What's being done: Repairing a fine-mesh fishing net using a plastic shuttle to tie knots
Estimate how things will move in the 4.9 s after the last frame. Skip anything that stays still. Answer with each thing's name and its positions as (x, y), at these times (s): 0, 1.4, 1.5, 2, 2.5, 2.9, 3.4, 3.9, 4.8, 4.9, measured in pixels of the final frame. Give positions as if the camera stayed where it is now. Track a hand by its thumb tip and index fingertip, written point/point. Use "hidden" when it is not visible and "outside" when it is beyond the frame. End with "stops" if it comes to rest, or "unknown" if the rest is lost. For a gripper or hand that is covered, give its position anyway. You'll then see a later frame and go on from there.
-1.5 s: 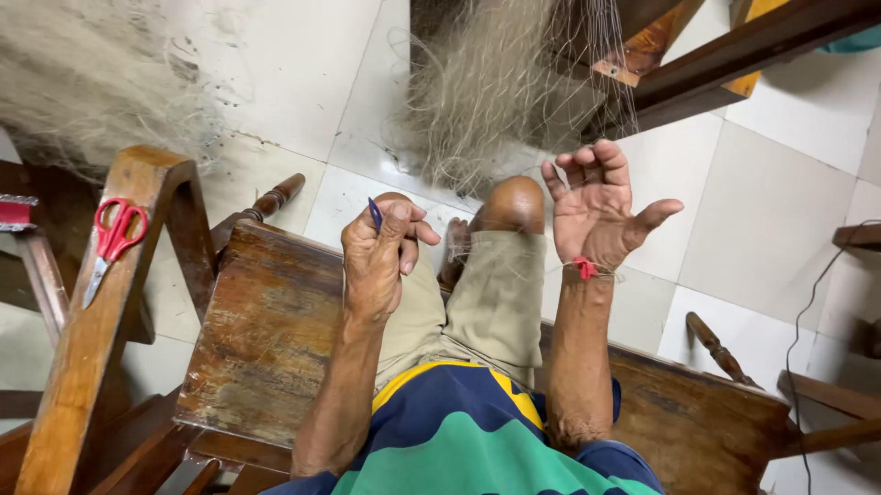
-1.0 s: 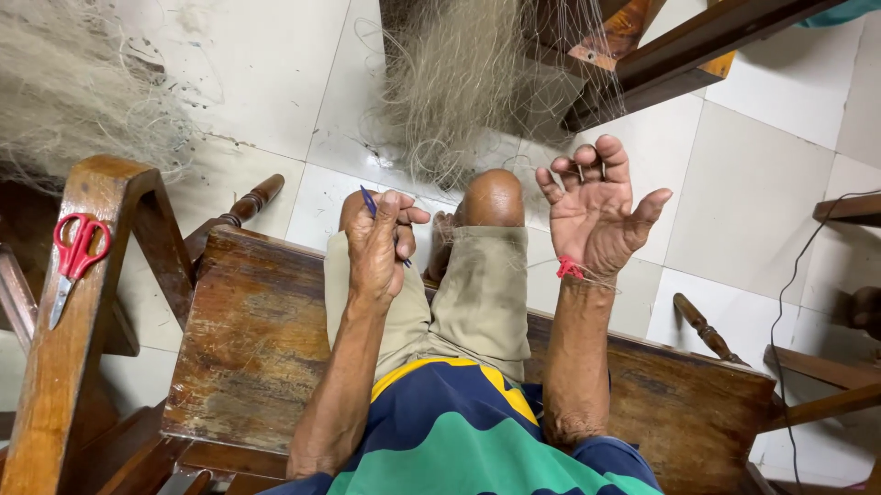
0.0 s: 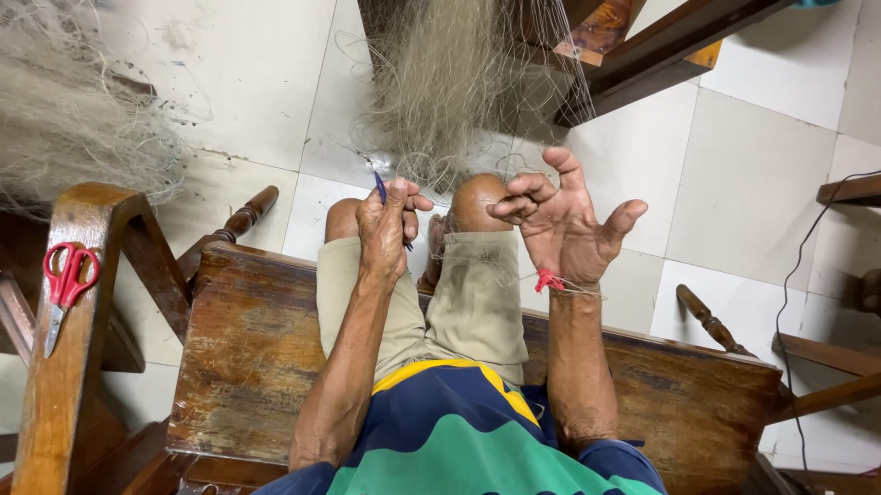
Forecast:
blue plastic netting shuttle: (384, 197) (385, 197) (387, 198) (327, 197) (296, 221) (308, 214) (428, 198) (430, 182) (497, 58) (482, 62)
fine-mesh nylon fishing net: (452, 83) (445, 85) (444, 86) (445, 87) (439, 86) (438, 86) (441, 83) (453, 75) (418, 16) (409, 7)
left hand: (400, 178)/(413, 187) (401, 181)/(413, 189) (404, 180)/(417, 186) (331, 191)/(340, 190) (301, 217)/(313, 212) (315, 212)/(329, 203) (457, 187)/(470, 174) (459, 174)/(474, 165) outside/(562, 25) outside/(546, 26)
right hand: (643, 212)/(548, 150) (614, 217)/(520, 181) (616, 216)/(522, 180) (624, 212)/(529, 179) (622, 214)/(529, 187) (622, 214)/(530, 184) (632, 214)/(548, 166) (626, 213)/(547, 155) (598, 182)/(533, 151) (586, 175)/(536, 149)

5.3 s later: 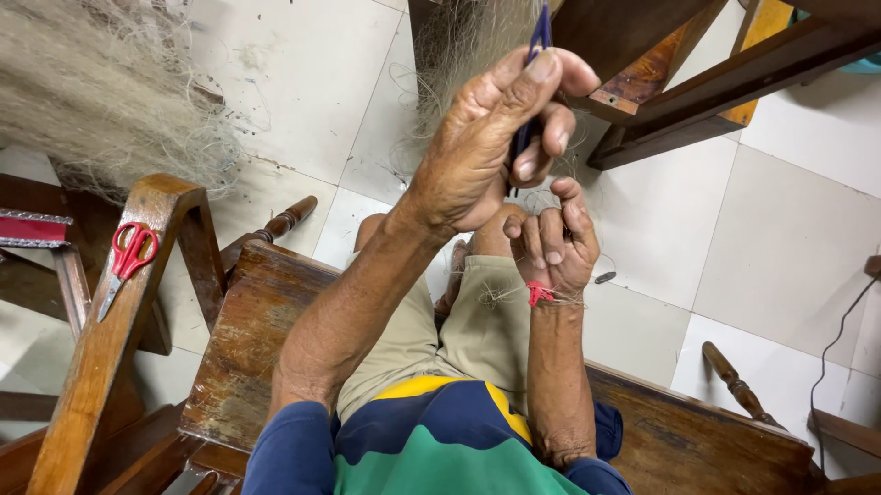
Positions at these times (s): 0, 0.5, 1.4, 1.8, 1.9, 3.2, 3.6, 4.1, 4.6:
blue plastic netting shuttle: (526, 110) (588, 107) (578, 127) (476, 139) (470, 143) (529, 218) (532, 222) (483, 184) (438, 164)
fine-mesh nylon fishing net: (468, 52) (483, 67) (492, 73) (484, 55) (481, 55) (494, 102) (498, 104) (498, 95) (502, 105)
left hand: (548, 62)/(585, 87) (613, 51)/(659, 79) (599, 79)/(634, 103) (485, 91)/(524, 115) (477, 93)/(519, 117) (556, 196)/(589, 214) (564, 195)/(592, 202) (500, 150)/(531, 162) (441, 128)/(469, 134)
right hand: (571, 208)/(559, 186) (564, 210)/(558, 185) (631, 241)/(583, 195) (633, 236)/(587, 191) (630, 237)/(583, 192) (578, 232)/(552, 223) (547, 228)/(549, 212) (568, 232)/(566, 235) (571, 226)/(567, 230)

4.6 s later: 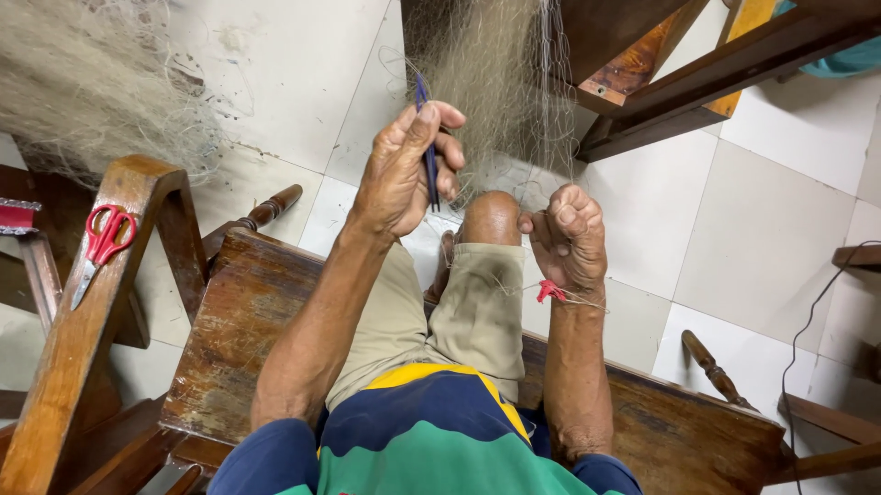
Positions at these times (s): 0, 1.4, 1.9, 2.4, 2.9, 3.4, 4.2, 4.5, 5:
blue plastic netting shuttle: (428, 144) (385, 218) (510, 178) (465, 178) (433, 188) (476, 203) (414, 194) (413, 197) (517, 212)
fine-mesh nylon fishing net: (493, 85) (487, 105) (492, 92) (489, 90) (488, 90) (481, 91) (476, 112) stops
left hand: (431, 107)/(459, 114) (387, 188)/(410, 194) (520, 175)/(537, 185) (478, 179)/(492, 189) (451, 185)/(469, 191) (481, 210)/(481, 195) (431, 186)/(437, 200) (429, 187)/(443, 173) (533, 209)/(546, 203)
right hand: (559, 210)/(556, 214) (563, 213)/(562, 215) (606, 223)/(599, 224) (600, 217)/(593, 217) (587, 214)/(580, 213) (559, 220)/(554, 223) (550, 220)/(545, 219) (558, 223)/(554, 223) (575, 229)/(571, 229)

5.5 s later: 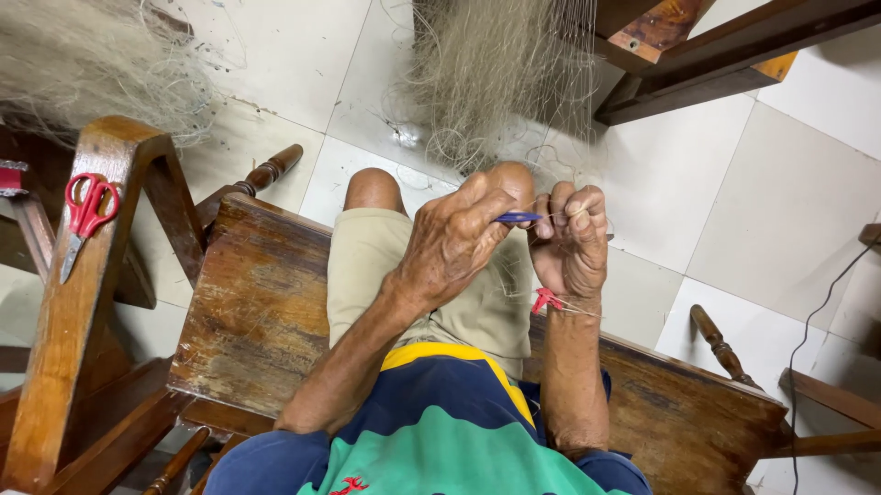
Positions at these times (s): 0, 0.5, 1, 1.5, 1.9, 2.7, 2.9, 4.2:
blue plastic netting shuttle: (507, 217) (473, 215) (476, 239) (484, 237) (486, 235) (478, 239) (475, 237) (449, 224)
fine-mesh nylon fishing net: (498, 77) (482, 72) (481, 73) (487, 73) (486, 73) (486, 78) (485, 76) (473, 65)
left hand: (509, 220)/(519, 212) (499, 202)/(503, 202) (509, 218)/(523, 196) (522, 228)/(533, 200) (517, 218)/(527, 210) (513, 217)/(520, 215) (511, 213)/(517, 208) (480, 195)/(486, 192)
right hand: (580, 216)/(573, 214) (562, 206)/(557, 207) (555, 205)/(548, 208) (557, 204)/(550, 208) (546, 207)/(542, 212) (588, 215)/(548, 213) (601, 217)/(546, 212) (644, 186)/(618, 193)

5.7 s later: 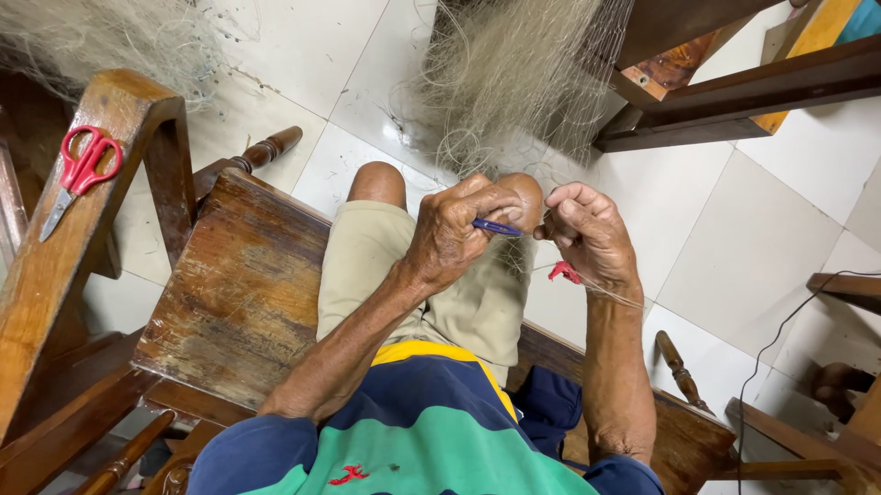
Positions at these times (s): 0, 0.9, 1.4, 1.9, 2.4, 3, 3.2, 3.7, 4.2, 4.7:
blue plastic netting shuttle: (490, 226) (497, 240) (503, 239) (508, 246) (513, 250) (507, 252) (498, 250) (488, 248) stops
left hand: (513, 208)/(523, 202) (530, 217)/(539, 215) (540, 222)/(549, 221) (544, 228)/(553, 227) (540, 231)/(554, 227) (537, 236)/(549, 231) (531, 232)/(541, 229) (526, 227)/(535, 226) (525, 224)/(534, 221) (524, 220)/(533, 219)
right hand: (562, 204)/(546, 202) (586, 232)/(580, 226) (602, 237)/(596, 233) (585, 238)/(586, 234) (575, 247)/(584, 236) (572, 247)/(578, 233) (574, 243)/(574, 236) (577, 239)/(572, 238) (565, 231)/(563, 232) (570, 225)/(555, 203)

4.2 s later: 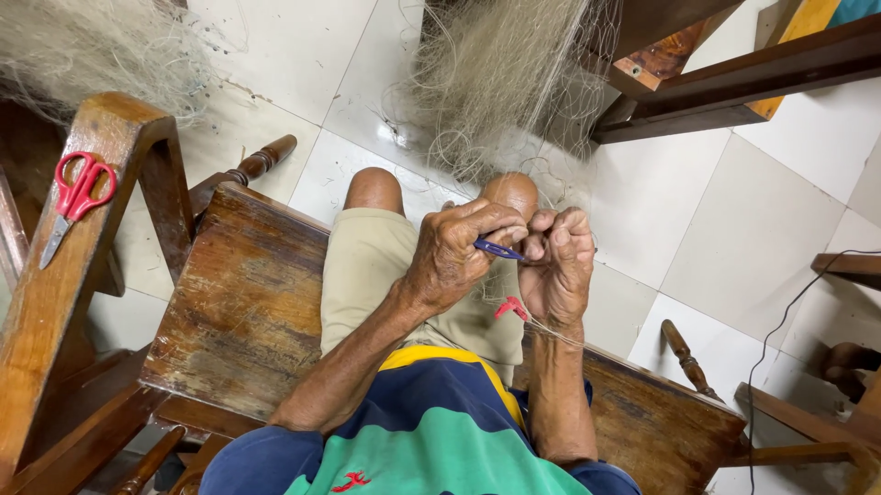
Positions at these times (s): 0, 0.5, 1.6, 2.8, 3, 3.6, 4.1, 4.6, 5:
blue plastic netting shuttle: (493, 249) (491, 248) (480, 253) (485, 245) (486, 247) (487, 242) (490, 247) (490, 246) (482, 216)
left hand: (522, 226)/(531, 223) (521, 223)/(530, 221) (513, 235)/(518, 232) (514, 225)/(519, 226) (517, 225)/(521, 225) (517, 222)/(521, 225) (515, 227)/(520, 230) (519, 232)/(522, 233) (520, 210)/(523, 201)
right hand: (563, 230)/(562, 231) (568, 224)/(552, 202) (522, 220)/(509, 218) (535, 230)/(530, 230) (535, 230)/(532, 232) (526, 225)/(526, 223) (524, 228)/(523, 226) (529, 227)/(528, 227) (544, 224)/(540, 223)

